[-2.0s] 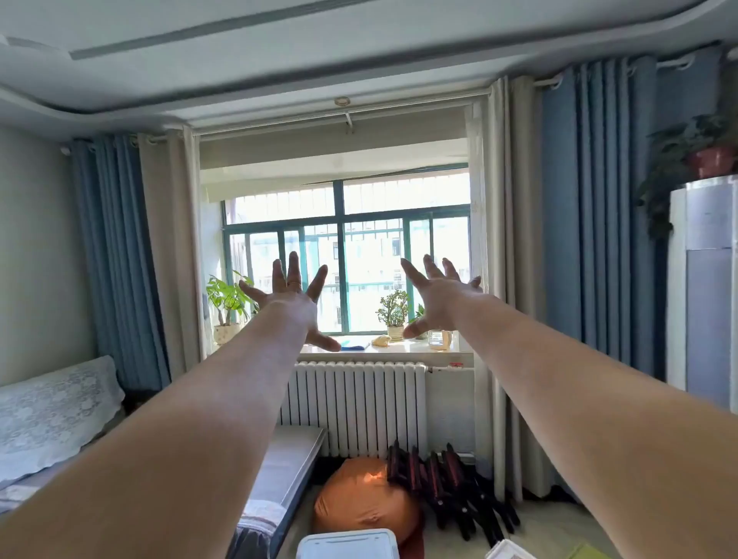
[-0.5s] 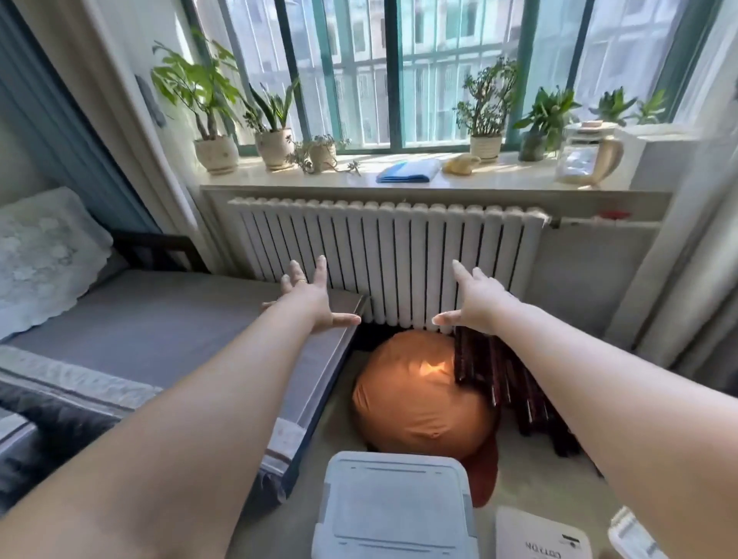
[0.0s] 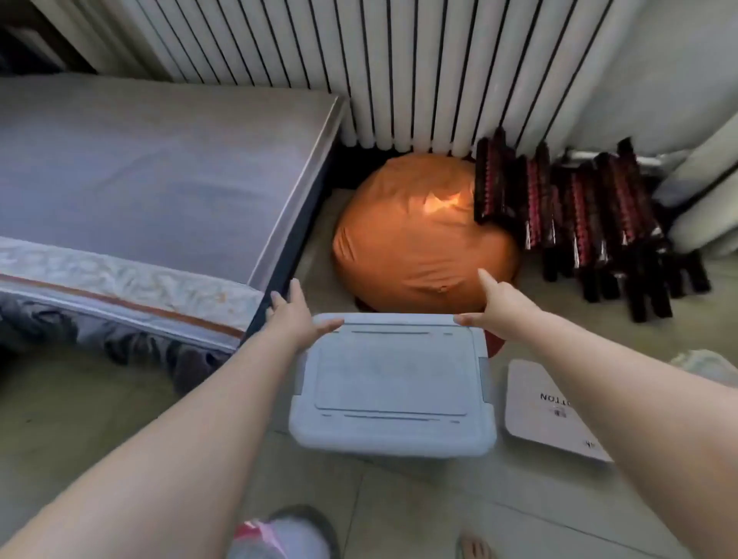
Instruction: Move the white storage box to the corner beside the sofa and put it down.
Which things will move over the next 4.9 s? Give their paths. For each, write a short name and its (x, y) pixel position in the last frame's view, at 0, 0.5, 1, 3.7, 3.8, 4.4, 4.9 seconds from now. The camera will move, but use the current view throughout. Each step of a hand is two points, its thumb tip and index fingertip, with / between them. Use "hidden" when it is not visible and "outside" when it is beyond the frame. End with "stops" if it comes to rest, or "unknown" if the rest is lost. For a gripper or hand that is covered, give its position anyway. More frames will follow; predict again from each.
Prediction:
left hand: (341, 316)/(288, 275) (336, 376)/(292, 363) (327, 383)/(280, 383) unknown
right hand: (450, 316)/(481, 265) (453, 387)/(483, 354) (449, 391)/(488, 391) unknown

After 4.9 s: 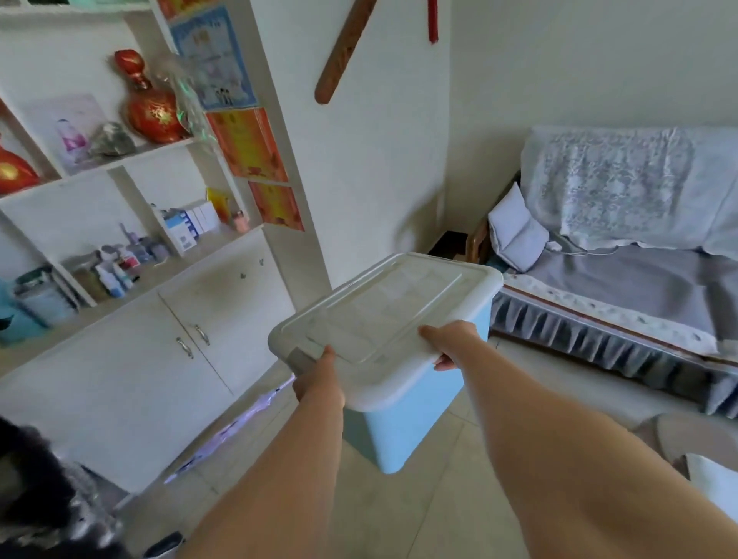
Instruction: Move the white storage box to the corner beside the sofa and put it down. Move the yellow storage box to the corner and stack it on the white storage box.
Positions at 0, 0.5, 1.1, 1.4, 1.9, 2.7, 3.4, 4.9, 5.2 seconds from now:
large light-blue storage box with white lid: (389, 340) (376, 232) (412, 190) (425, 192) (447, 203) (453, 235) (453, 221) hidden hidden
left hand: (332, 341)/(317, 371) (353, 227)/(343, 250) (397, 191)/(397, 204) (411, 191)/(408, 203) (439, 209)/(434, 215) (447, 247)/(446, 252) (448, 233)/(445, 238) (440, 370)/(456, 379) (397, 557)/outside
right hand: (421, 327)/(446, 339) (392, 234)/(403, 241) (426, 186)/(434, 193) (435, 194)/(443, 202) (459, 203)/(465, 206) (465, 244)/(474, 242) (456, 238)/(464, 234) (425, 386)/(434, 383) outside

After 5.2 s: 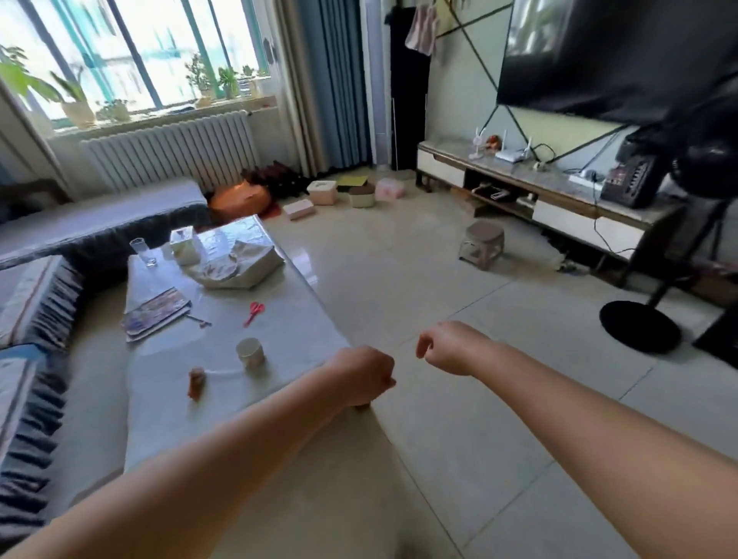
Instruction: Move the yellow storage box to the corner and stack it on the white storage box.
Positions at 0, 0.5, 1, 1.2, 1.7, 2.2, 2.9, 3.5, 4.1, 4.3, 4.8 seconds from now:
dark-blue storage box with yellow lid: (352, 182) (352, 182) (352, 182) (352, 182) (352, 182) (352, 182) (352, 182) (353, 181) (349, 174) (340, 157) (302, 118)
left hand: (394, 374)/(383, 373) (436, 205)/(431, 204) (392, 137)/(385, 143) (365, 134)/(360, 139) (347, 123)/(347, 128) (332, 114)/(331, 118) (344, 135)/(342, 139) (346, 175)/(341, 175) (337, 170)/(332, 169) (331, 154)/(323, 153) (302, 114)/(288, 114)
right hand: (433, 347)/(416, 353) (459, 195)/(448, 203) (418, 133)/(413, 139) (395, 129)/(390, 135) (369, 120)/(366, 125) (352, 113)/(349, 115) (361, 136)/(360, 139) (360, 178)/(365, 180) (357, 170)/(362, 172) (351, 152)/(354, 153) (316, 109)/(317, 110)

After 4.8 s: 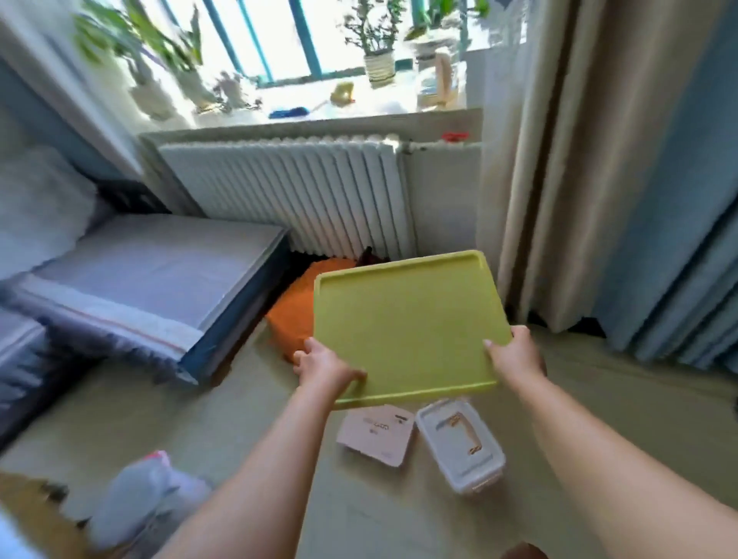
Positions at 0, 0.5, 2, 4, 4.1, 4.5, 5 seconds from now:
dark-blue storage box with yellow lid: (409, 328) outside hidden hidden hidden hidden outside
right hand: (487, 341)/(502, 335) outside unknown

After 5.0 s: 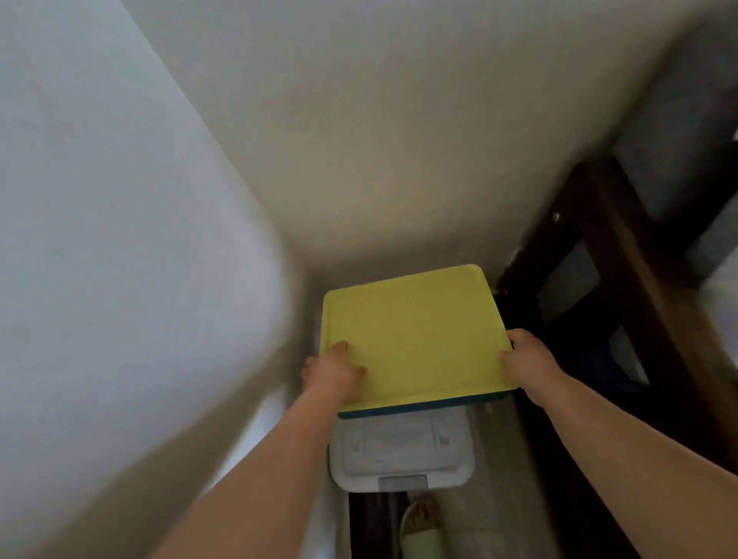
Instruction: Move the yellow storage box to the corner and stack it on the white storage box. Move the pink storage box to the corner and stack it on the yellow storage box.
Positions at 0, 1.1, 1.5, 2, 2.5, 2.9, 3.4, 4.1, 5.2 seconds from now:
dark-blue storage box with yellow lid: (415, 340) (395, 332) (388, 363) (388, 363) hidden hidden hidden hidden hidden
left hand: (364, 365)/(343, 341) (393, 386)/(374, 346) outside unknown
right hand: (503, 354)/(497, 343) (460, 378)/(463, 346) outside unknown

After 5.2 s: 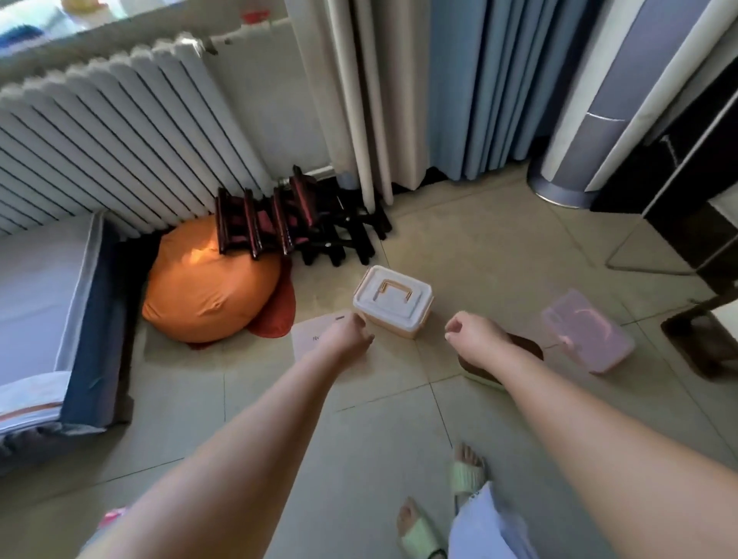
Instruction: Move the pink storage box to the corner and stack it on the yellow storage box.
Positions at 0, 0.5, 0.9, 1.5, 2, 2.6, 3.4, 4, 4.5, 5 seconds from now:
pink storage box with white lid and orange handle: (393, 301) (393, 301) (398, 302) (380, 281) (268, 246) outside hidden hidden hidden hidden
left hand: (370, 329)/(362, 319) (374, 269)/(363, 264) (373, 284)/(359, 277) (356, 277)/(333, 271) (240, 255)/(180, 269) unknown
right hand: (449, 329)/(446, 327) (425, 281)/(424, 280) (415, 305)/(427, 301) (396, 269)/(413, 266) (281, 205)/(304, 195) outside unknown

